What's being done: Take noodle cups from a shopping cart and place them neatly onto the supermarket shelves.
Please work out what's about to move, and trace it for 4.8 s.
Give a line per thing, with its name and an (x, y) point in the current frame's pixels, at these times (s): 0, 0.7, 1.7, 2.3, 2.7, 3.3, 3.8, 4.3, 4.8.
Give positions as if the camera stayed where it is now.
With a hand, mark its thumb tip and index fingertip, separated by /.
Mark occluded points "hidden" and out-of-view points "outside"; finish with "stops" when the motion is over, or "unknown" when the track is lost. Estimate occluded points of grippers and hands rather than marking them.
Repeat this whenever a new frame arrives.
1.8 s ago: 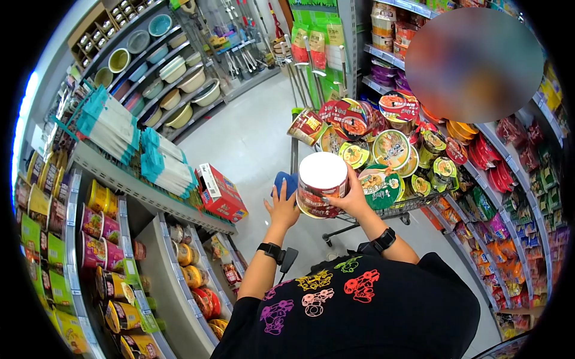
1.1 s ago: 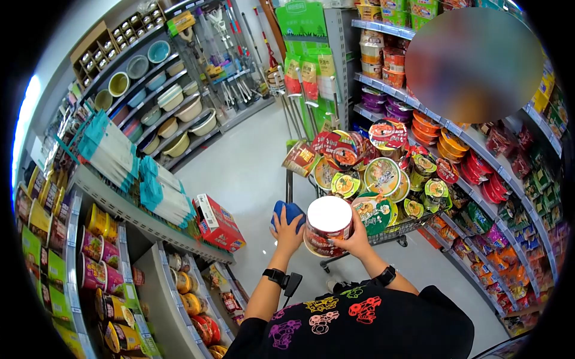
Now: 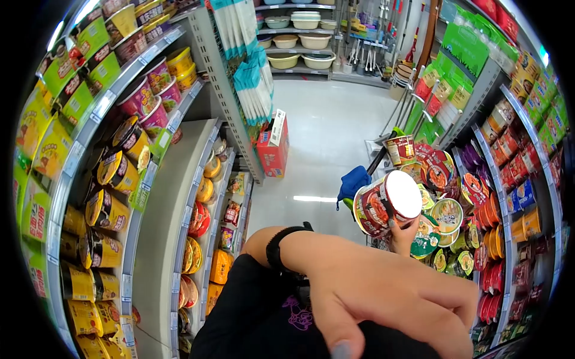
dark red noodle cup: (386, 204) (382, 216) (428, 299) (466, 351) outside (487, 352) (508, 334) (524, 310) (528, 307)
left hand: (302, 355)/outside (190, 348)/outside (422, 275)/(432, 262) (475, 341)/(480, 326) outside/(483, 345) (479, 358)/(504, 346) (501, 336)/(520, 313) (512, 322)/(521, 310) (522, 311)/(529, 305)
right hand: (390, 220)/(410, 198) (382, 234)/(408, 207) (403, 313)/(454, 304) outside outside outside/(481, 353) (504, 345)/(505, 340) (517, 322)/(525, 320) unknown

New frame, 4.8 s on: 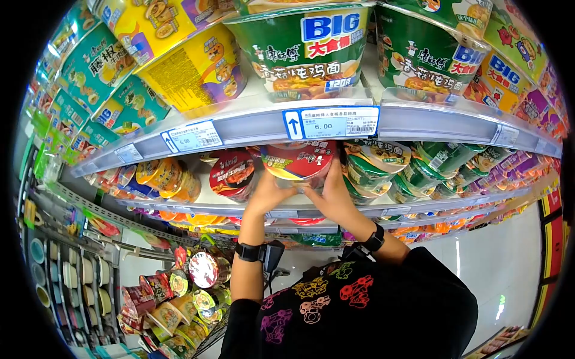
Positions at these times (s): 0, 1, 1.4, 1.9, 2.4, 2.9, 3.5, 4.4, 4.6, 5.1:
dark red noodle cup: (298, 163) (313, 154) (311, 145) stops
green noodle cup: (176, 350) (176, 350) (176, 350) (176, 350) (176, 350) (176, 350) (176, 350) (168, 350) (164, 350) (156, 346)
left hand: (297, 192)/(294, 161) (307, 175)/(284, 141) (285, 200)/(263, 174) (223, 271)/(202, 255) (231, 317)/(217, 312) (246, 339)/(234, 336) outside outside outside outside/(141, 352)
right hand: (301, 190)/(329, 148) (306, 175)/(342, 141) (296, 204)/(328, 167) (245, 264)/(250, 234) (236, 311)/(222, 292) (254, 326)/(247, 313) outside/(172, 346) outside/(159, 345) (173, 356)/(157, 343) (158, 343)/(152, 330)

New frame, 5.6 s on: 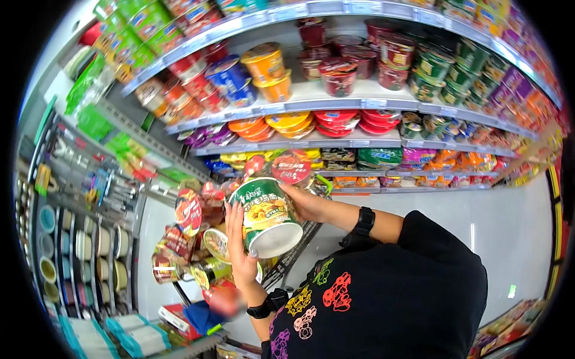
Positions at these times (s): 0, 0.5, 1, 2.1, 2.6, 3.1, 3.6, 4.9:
green noodle cup: (266, 217) (306, 198) (347, 180) (321, 158) (287, 178) (296, 177) (375, 160) (344, 45)
left hand: (255, 249)/(240, 207) (272, 190)/(283, 163) (362, 229)/(311, 136) (354, 216)/(265, 152) (320, 210)/(235, 175) (320, 211)/(249, 164) (385, 185)/(358, 129) (336, 62)/(325, 57)
right hand: (281, 179)/(265, 196) (343, 194)/(332, 210) (371, 170)/(357, 188) (309, 189)/(347, 135) (298, 200)/(327, 146) (311, 197)/(333, 136) (383, 186)/(402, 147) (351, 63)/(367, 27)

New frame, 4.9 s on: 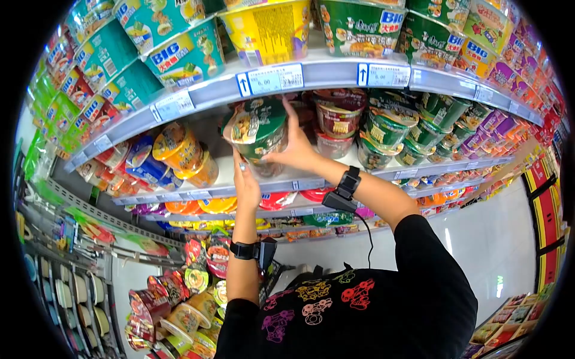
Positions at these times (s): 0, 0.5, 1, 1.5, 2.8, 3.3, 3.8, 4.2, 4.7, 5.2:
green noodle cup: (391, 117) (391, 117) (386, 121) (420, 160) (407, 190) (409, 194) (413, 195) (415, 190) (399, 185) (371, 182)
left hand: (243, 164)/(236, 147) (287, 159)/(267, 138) (378, 130)/(368, 113) (410, 197)/(412, 157) (426, 137)/(428, 157) (425, 137)/(426, 157) (421, 133)/(429, 143) (415, 132)/(429, 137) (375, 132)/(397, 134) (354, 163)/(368, 152)
right hand: (265, 159)/(288, 98) (318, 168)/(327, 127) (397, 148)/(417, 122) (426, 184)/(435, 148) unknown

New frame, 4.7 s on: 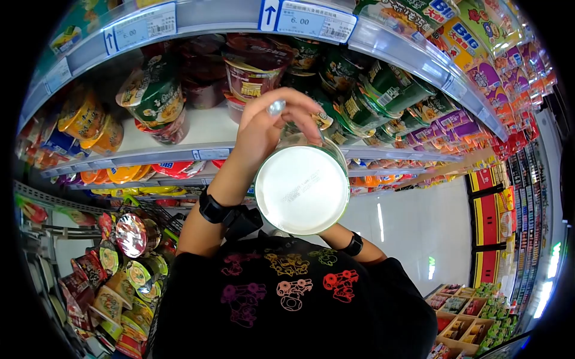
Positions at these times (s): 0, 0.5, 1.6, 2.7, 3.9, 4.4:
green noodle cup: (302, 186) (267, 177) (123, 165) (99, 230) (124, 233) (124, 233)
green noodle cup: (321, 112) (321, 112) (321, 112) (321, 112) (321, 112) (332, 114)
left hand: (276, 102)/(314, 109) (234, 147)/(267, 129) (137, 201)/(119, 177) (110, 254)/(85, 242) (284, 124)/(281, 106) (312, 142)/(297, 100)

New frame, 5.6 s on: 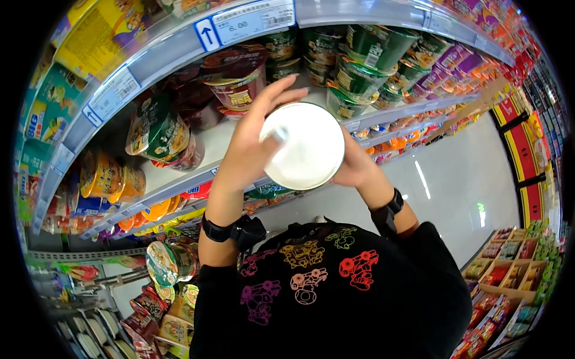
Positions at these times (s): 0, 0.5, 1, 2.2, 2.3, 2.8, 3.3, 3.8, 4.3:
green noodle cup: (302, 145) (322, 151) (321, 160) (318, 157) (312, 154) (310, 110) (304, 95) (296, 93) (277, 99)
left hand: (294, 128)/(294, 79) (336, 187)/(297, 109) (329, 192)/(271, 145) (309, 197)/(304, 148) (305, 197)/(299, 141) (317, 151)/(278, 94) (307, 128)/(283, 86) (286, 142)/(273, 105) (134, 165)/(125, 155)
right hand: (329, 119)/(297, 126) (330, 79)/(307, 90) (324, 99)/(305, 105) (327, 122)/(308, 128) (330, 117)/(307, 122) (316, 131)/(334, 91) (302, 125)/(320, 92) (294, 114)/(307, 89) (194, 151)/(185, 104)

